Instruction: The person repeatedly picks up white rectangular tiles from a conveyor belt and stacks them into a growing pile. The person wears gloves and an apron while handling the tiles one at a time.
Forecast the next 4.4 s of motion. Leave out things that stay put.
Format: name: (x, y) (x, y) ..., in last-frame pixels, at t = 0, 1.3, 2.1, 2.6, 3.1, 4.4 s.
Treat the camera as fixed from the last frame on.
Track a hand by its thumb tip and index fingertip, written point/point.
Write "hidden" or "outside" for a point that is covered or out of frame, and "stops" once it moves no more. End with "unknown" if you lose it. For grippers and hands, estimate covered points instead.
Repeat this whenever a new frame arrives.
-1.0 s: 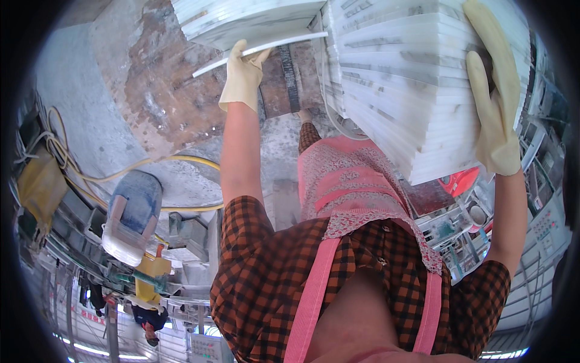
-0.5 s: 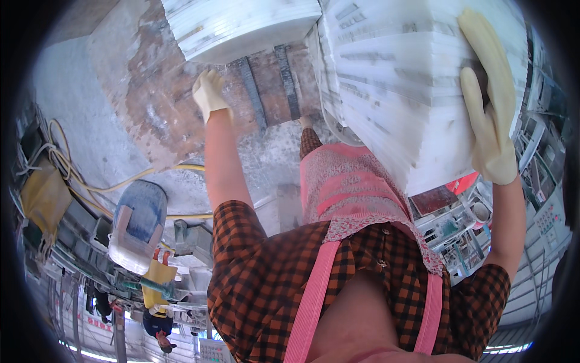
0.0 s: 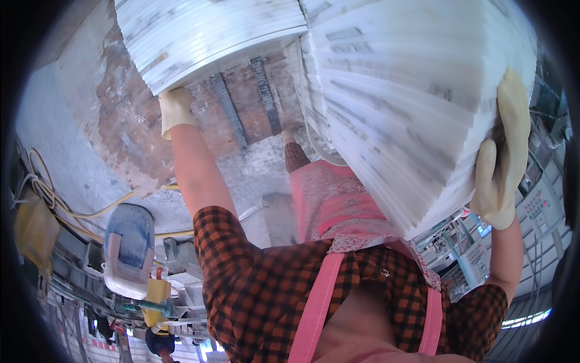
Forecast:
white rectangular marble tile: (230, 58) (229, 66) (247, 99) (249, 105) (245, 112) hidden
left hand: (158, 70)/(169, 67) (231, 47)/(235, 46) (242, 89)/(240, 81) (230, 73)/(236, 70) (232, 136)/(234, 133) (318, 271)/(313, 268)
right hand: (496, 136)/(493, 81) (486, 118)/(488, 72) (487, 121)/(489, 73) (484, 118)/(495, 76) (476, 106)/(486, 66) (468, 191)/(466, 183)

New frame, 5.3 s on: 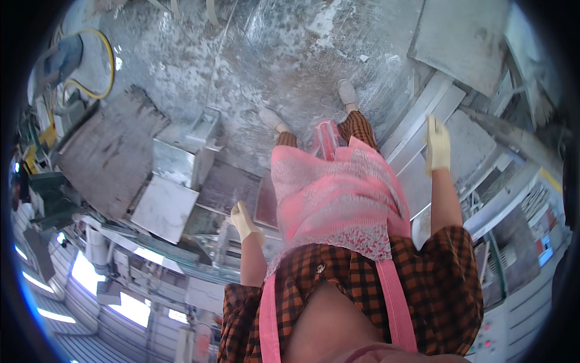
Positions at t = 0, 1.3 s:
left hand: (241, 202)/(245, 204) (238, 219)/(236, 214)
right hand: (426, 122)/(427, 119) (390, 131)/(390, 132)

